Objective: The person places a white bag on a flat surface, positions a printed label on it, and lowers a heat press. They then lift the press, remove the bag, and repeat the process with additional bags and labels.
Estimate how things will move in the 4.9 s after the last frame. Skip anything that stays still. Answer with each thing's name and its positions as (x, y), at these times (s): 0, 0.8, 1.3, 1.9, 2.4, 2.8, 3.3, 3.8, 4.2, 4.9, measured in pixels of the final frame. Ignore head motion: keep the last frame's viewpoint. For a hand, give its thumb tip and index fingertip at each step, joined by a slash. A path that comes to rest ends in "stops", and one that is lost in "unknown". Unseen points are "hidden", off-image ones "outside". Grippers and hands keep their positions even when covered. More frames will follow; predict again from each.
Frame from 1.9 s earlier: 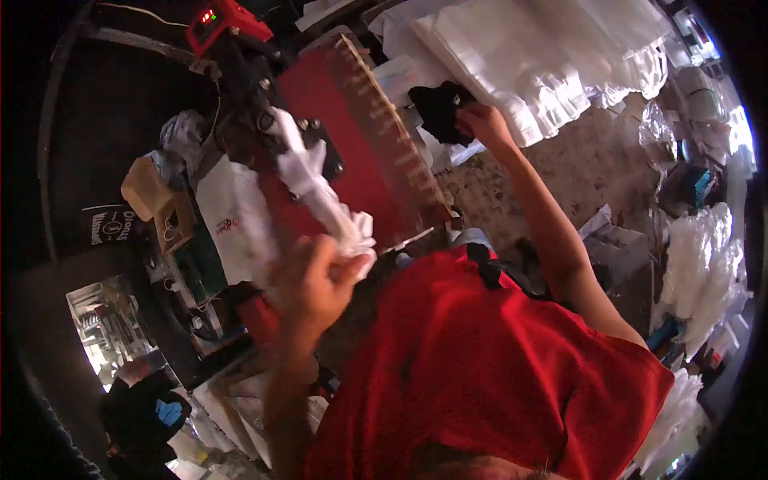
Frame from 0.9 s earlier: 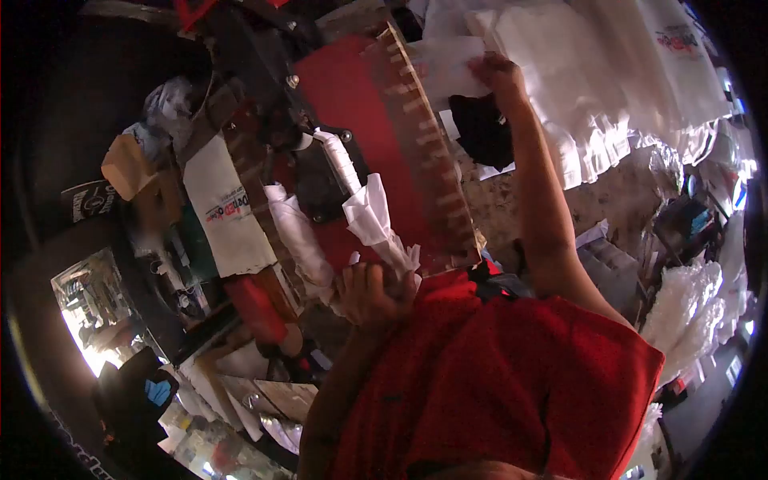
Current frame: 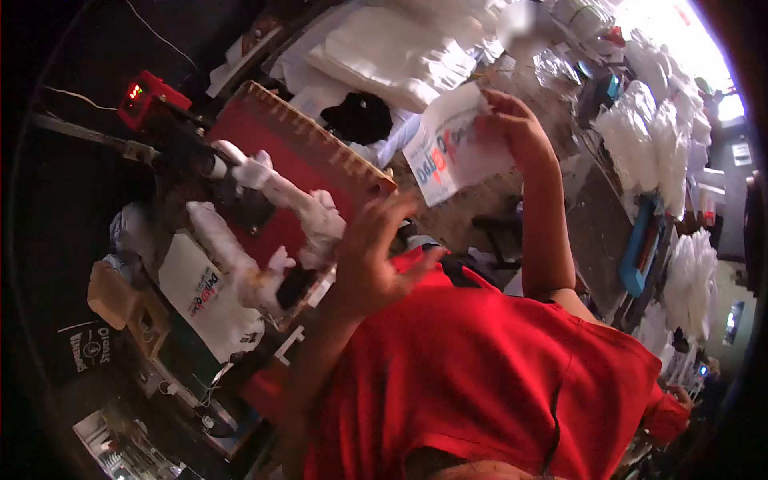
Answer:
printed logo transfer label: (456, 144) (428, 247) (334, 274) (304, 279) (297, 251) (271, 211) stops
left hand: (431, 239)/(413, 204) (396, 241)/(403, 230) (324, 281)/(322, 268) (301, 288)/(296, 274) (282, 285)/(283, 279) (264, 243)/(251, 248) (289, 225)/(262, 220) (307, 217)/(273, 209) stops
right hand: (479, 116)/(468, 104) (476, 242)/(473, 235) (389, 259)/(393, 251) (346, 280)/(355, 288) (339, 223)/(339, 224) (300, 170)/(300, 159) (303, 173)/(302, 159) (306, 175)/(297, 156) (306, 177)/(300, 156) (305, 218)/(291, 190)

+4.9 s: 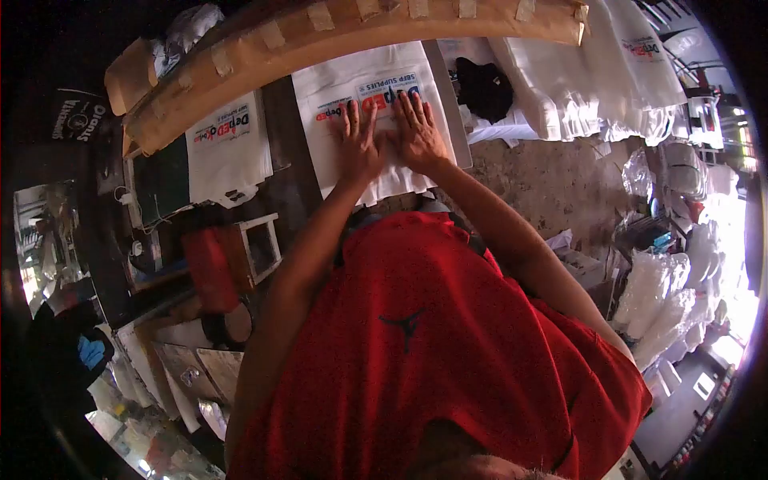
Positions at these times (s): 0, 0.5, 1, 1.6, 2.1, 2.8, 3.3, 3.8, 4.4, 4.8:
left hand: (386, 130)/(375, 100) (384, 127)/(369, 101) (387, 111)/(377, 88) (394, 114)/(380, 89) (394, 116)/(381, 91) (397, 116)/(387, 91) (396, 112)/(390, 85) (400, 114)/(407, 85) (398, 114)/(407, 86) (400, 113)/(402, 83)
right hand: (390, 130)/(397, 98) (390, 129)/(398, 98) (410, 101)/(401, 83) (413, 99)/(404, 65) (593, 289)/(561, 273) outside outside outside outside outside

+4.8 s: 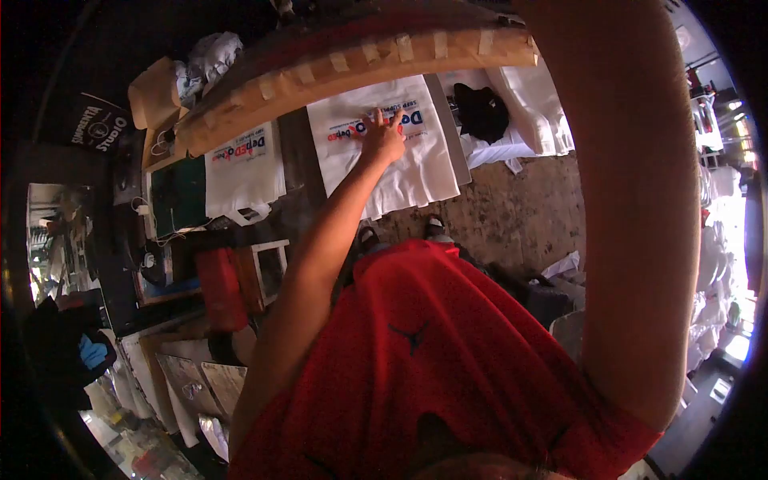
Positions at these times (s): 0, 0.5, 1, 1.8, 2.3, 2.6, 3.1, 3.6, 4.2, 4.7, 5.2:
red heat press lid with handle: (350, 46) (355, 42) (366, 98) (373, 122) (369, 111) (369, 110) (378, 109) (376, 105) (375, 101) (373, 103) (375, 109)
left hand: (403, 135)/(404, 107) (405, 136)/(388, 110) (386, 211)/(395, 152) (403, 160)/(392, 115) (399, 166)/(377, 131) (396, 168)/(374, 136) (392, 164)/(369, 126) (384, 108)/(353, 73) (374, 105)/(345, 73) (367, 112)/(350, 74) (363, 109)/(340, 73)
right hand: outside outside (366, 168)/(381, 156) (369, 164)/(364, 126) (365, 164)/(357, 142) (363, 171)/(355, 144) (365, 172)/(360, 139) (363, 161)/(357, 133) (369, 161)/(362, 138) (370, 162)/(366, 144) (373, 164)/(369, 143)

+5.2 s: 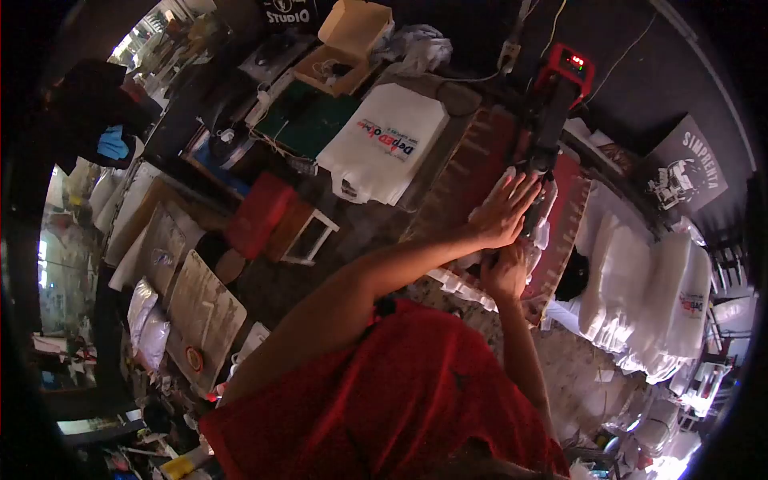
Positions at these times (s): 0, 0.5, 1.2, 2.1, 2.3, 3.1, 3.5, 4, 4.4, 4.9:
red heat press lid with handle: (510, 210) (510, 209) (513, 209) (544, 225) (541, 228) (538, 233) (534, 220) (526, 225) (527, 232) (530, 210)
left hand: (525, 218)/(537, 183) (521, 218)/(535, 187) (520, 218)/(537, 188) (527, 222)/(550, 200) (527, 226)/(551, 202) (527, 226)/(552, 205) (533, 221)/(547, 191) (542, 190)/(527, 172) (536, 184)/(514, 161) (420, 276)/(413, 284)
right hand: (492, 256)/(502, 239) (493, 252)/(504, 236) (492, 255)/(502, 242) (492, 261)/(503, 243) (496, 268)/(509, 252) (494, 263)/(507, 248) (493, 260)/(505, 245) (492, 261)/(499, 271) (494, 276)/(501, 278) (587, 313)/(581, 312)

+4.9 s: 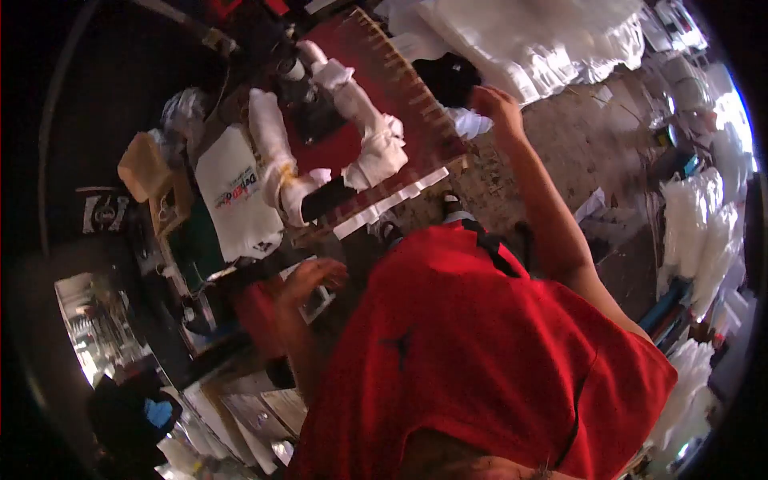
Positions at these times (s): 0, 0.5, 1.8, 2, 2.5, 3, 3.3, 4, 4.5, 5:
white tote bag: (391, 202) (378, 206) (225, 209) (225, 209) (239, 201) stops
white tote bag: (504, 42) (504, 42) (504, 42) (504, 42) (504, 42) (504, 42) (494, 30) (494, 31) (570, 56) (486, 150)
left hand: (327, 252)/(338, 259) (328, 236)/(338, 234) (220, 258)/(225, 258) (229, 257)/(237, 257) (248, 251)/(246, 252) (270, 252)/(265, 252) (305, 222)/(301, 224) (365, 188)/(364, 187) (424, 181)/(429, 184) (428, 114)/(429, 109)
right hand: (481, 95)/(474, 101) (436, 169)/(431, 181) (267, 227)/(272, 233) (270, 226)/(275, 233) (273, 252)/(277, 256) (481, 87)/(483, 85) (507, 84)/(519, 60) (531, 70)/(529, 68) (636, 43)/(620, 29) (563, 181)/(542, 172)

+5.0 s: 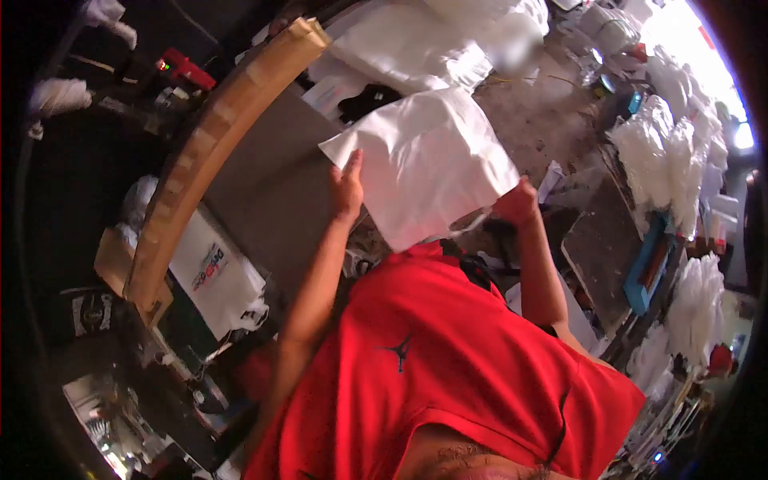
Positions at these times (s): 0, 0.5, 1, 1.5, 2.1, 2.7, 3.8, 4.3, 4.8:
red heat press lid with handle: (210, 150) (210, 150) (210, 150) (210, 150) (210, 150) (210, 150) (210, 150) (219, 156) (227, 162)
white tote bag: (422, 166) (297, 214) (294, 205) (295, 201) (287, 203) (286, 203) (292, 197) (300, 195) (308, 194)
left hand: (356, 150)/(357, 145) (264, 233)/(261, 237) (265, 224)/(262, 236) (260, 224)/(256, 229) (308, 271)/(309, 269) (319, 260)/(330, 261) (137, 322)/(95, 267) unknown
right hand: (502, 169)/(480, 167) (371, 251)/(367, 245) (384, 236)/(381, 236) (376, 200)/(378, 204) (374, 200)/(376, 206) (369, 198)/(375, 205) (368, 197)/(382, 204) unknown

